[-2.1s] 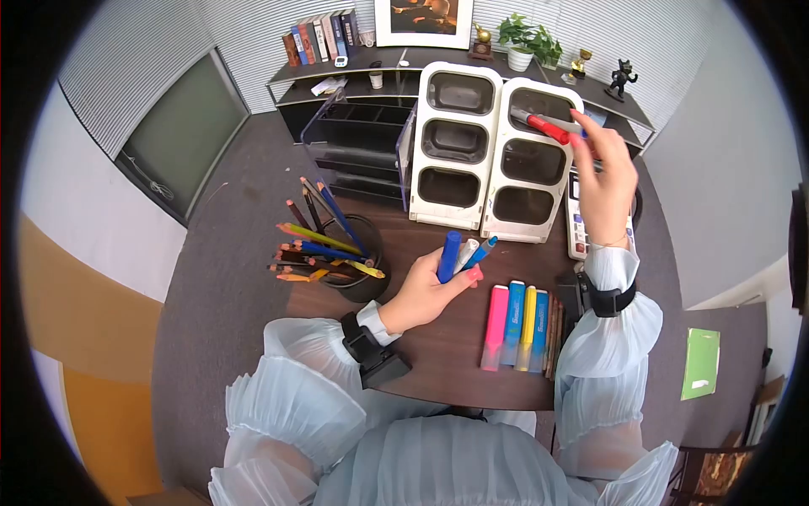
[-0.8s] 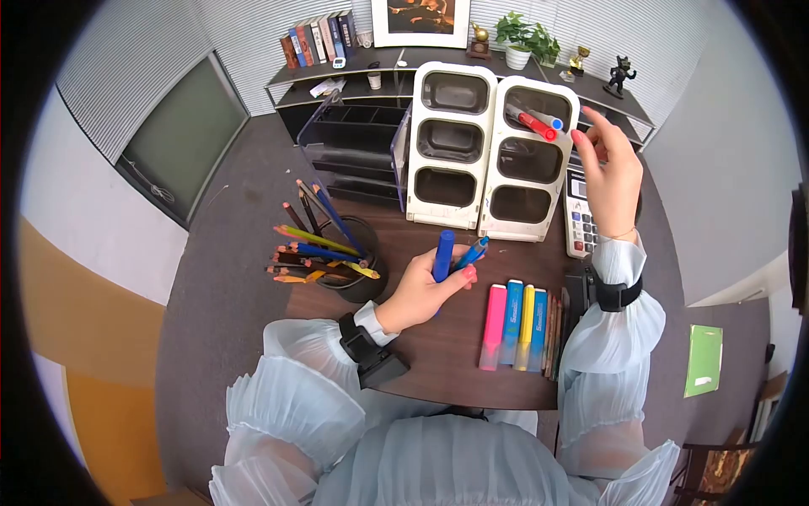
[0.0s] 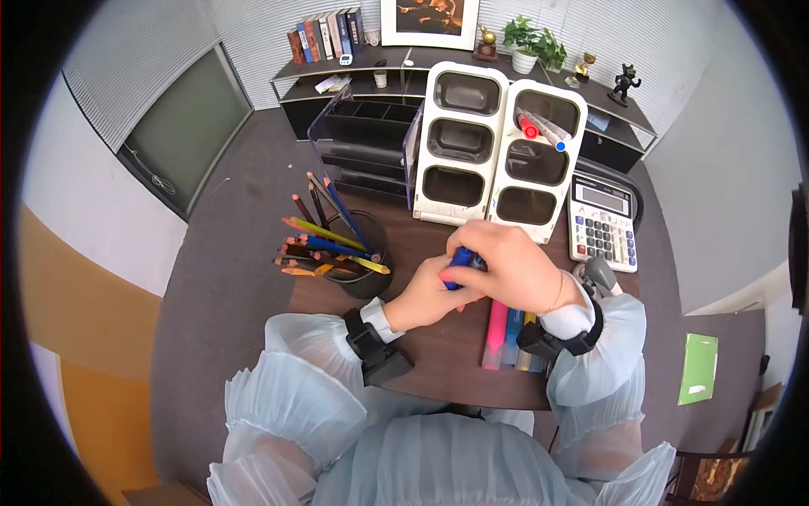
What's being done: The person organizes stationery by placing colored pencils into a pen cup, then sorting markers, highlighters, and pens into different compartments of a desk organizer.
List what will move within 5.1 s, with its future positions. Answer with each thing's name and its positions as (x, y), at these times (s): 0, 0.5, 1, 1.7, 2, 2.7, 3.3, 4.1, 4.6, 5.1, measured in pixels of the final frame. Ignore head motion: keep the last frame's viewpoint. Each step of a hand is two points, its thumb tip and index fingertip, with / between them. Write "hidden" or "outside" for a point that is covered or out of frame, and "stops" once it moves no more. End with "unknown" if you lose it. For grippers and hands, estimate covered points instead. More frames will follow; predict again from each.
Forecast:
blue marker and blue pen bunch: (459, 266) (464, 262) (469, 79) (470, 105) stops
pink highlighter: (496, 331) (496, 331) (496, 331) (496, 331) (496, 331) (474, 287) (470, 267) (460, 258) (452, 254) (449, 248)
yellow highlighter: (526, 339) (526, 339) (526, 339) (526, 339) (526, 339) (506, 303) (514, 283) (474, 151) stops
blue highlighter: (512, 334) (512, 334) (512, 334) (512, 334) (512, 334) (488, 287) (484, 262) (473, 250) (467, 246) (464, 235)
blue highlighter: (538, 358) (538, 358) (538, 358) (538, 358) (538, 358) (482, 316) (483, 295) (480, 278) (475, 268) (501, 160)
left hand: (481, 294)/(480, 279) (482, 293)/(479, 264) (475, 268)/(459, 228) (483, 296)/(482, 286) (479, 317)/(480, 304) (492, 307)/(494, 288) (490, 304)/(482, 256) (480, 289)/(469, 248) (478, 283)/(464, 236) (471, 274)/(459, 237)
right hand: (451, 279)/(455, 248) (455, 286)/(449, 268) (463, 87)/(458, 63) (547, 293)/(544, 273) (553, 326)/(544, 288) (488, 324)/(491, 299) (504, 267)/(496, 271) (471, 164)/(466, 137) (444, 222)/(454, 197) (523, 146)/(522, 122)

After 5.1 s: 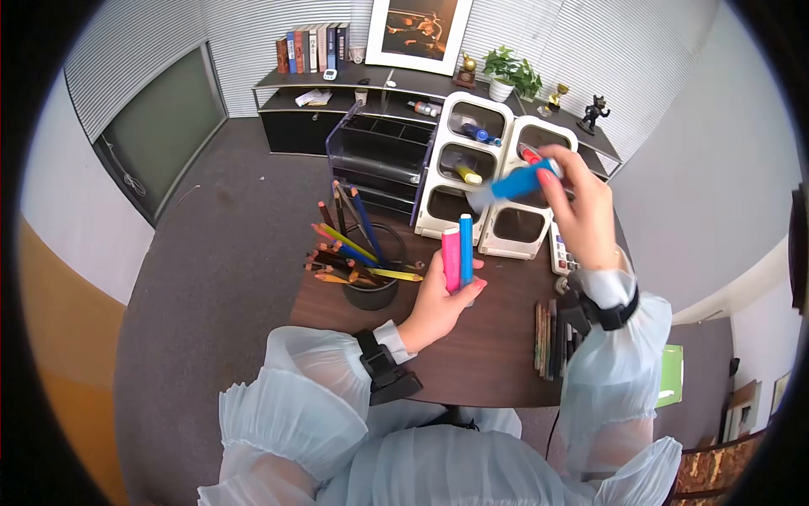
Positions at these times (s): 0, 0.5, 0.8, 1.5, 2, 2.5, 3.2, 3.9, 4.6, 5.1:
pink highlighter: (451, 262) (457, 265) (453, 260) (460, 272) (494, 167) (481, 169) stops
blue highlighter: (465, 250) (472, 258) (502, 211) (463, 170) stops
blue highlighter: (514, 185) (449, 169) stops
dark grey pens: (560, 342) (560, 342) (560, 342) (560, 342) (560, 342) (560, 342) (519, 320) (530, 263) (526, 258) (575, 217)
black and white pens: (570, 336) (570, 336) (570, 336) (570, 336) (570, 336) (570, 336) (515, 306) (526, 244) (496, 261) (469, 246)
brown wooden pencil: hidden hidden hidden hidden hidden hidden hidden hidden (486, 285) (473, 262)
green-brown wooden pencil: (542, 339) (542, 339) (542, 339) (542, 339) (542, 339) (542, 339) (509, 333) (502, 276) (460, 286) (441, 269)
brown wooden pencil: (537, 336) (537, 336) (537, 336) (537, 336) (537, 336) (537, 336) (502, 331) (498, 276) (457, 282) (436, 264)
left hand: (478, 284)/(467, 251) (482, 286)/(471, 250) (472, 271)/(470, 250) (476, 278)/(478, 260) (474, 277)/(475, 263) (479, 283)/(482, 273) (478, 285)/(483, 279) (497, 324)/(492, 263) (501, 301)/(495, 283) (485, 290)/(479, 284)
right hand: (542, 175)/(542, 156) (470, 226)/(476, 208) (510, 194)/(523, 180) (463, 255)/(470, 249) (499, 176)/(514, 167) (566, 296)/(571, 284) (505, 352)/(515, 297) (488, 282)/(501, 241) (506, 259)/(491, 245) (602, 204)/(589, 202)

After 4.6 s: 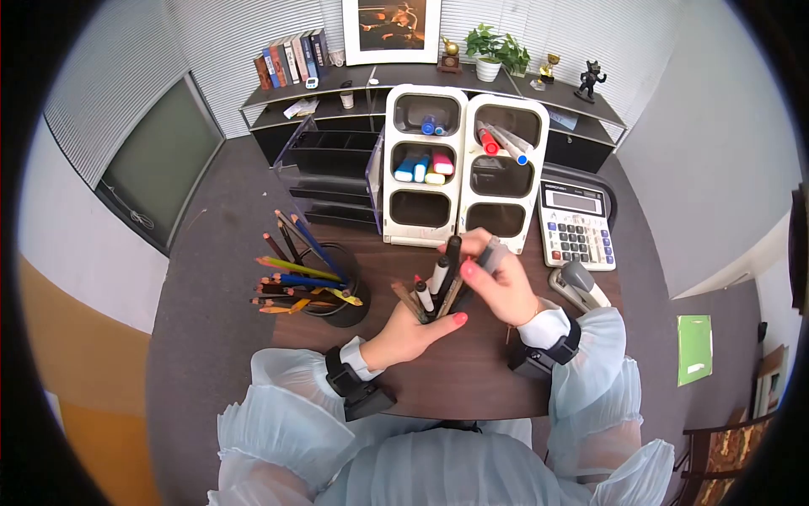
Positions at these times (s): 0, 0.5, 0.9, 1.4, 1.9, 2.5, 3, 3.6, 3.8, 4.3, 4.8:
dark grey pens: (478, 269) (527, 216) (520, 187) (501, 188) (482, 186) stops
black and white pens: (437, 278) (413, 261) (425, 267) (469, 304) (464, 298) (464, 306) (484, 301) (497, 221) (483, 221) stops
brown wooden pencil: (449, 297) (436, 271) (450, 283) (479, 328) (475, 325) (474, 339) (480, 326) (450, 299) (451, 298) (455, 301) (489, 238)
green-brown wooden pencil: (411, 304) (394, 285) (402, 287) (433, 309) (430, 304) (436, 314) (427, 298) (428, 278) (429, 279) (436, 291) (432, 279)
brown wooden pencil: (406, 301) (386, 282) (396, 282) (431, 303) (428, 299) (437, 308) (443, 302) (429, 283) (428, 283) (434, 293) (430, 282)
left hand: (466, 315)/(460, 293) (452, 302)/(446, 293) (458, 316)/(460, 299) (468, 359)/(480, 340) (469, 355)/(479, 332) (467, 363)/(479, 337) (466, 355)/(469, 335) (460, 317)/(464, 311) (459, 318)/(466, 311) (466, 324)/(475, 318) (457, 303)/(466, 306)
right hand: (462, 269)/(449, 253) (576, 189)/(560, 188) (520, 200)/(525, 179) (507, 203)/(519, 169) (471, 290)/(468, 265) (458, 307)/(451, 287) (499, 299)/(492, 288) (501, 233)/(505, 218) (494, 242)/(496, 222) (467, 299)/(462, 272) (531, 231)/(533, 221)

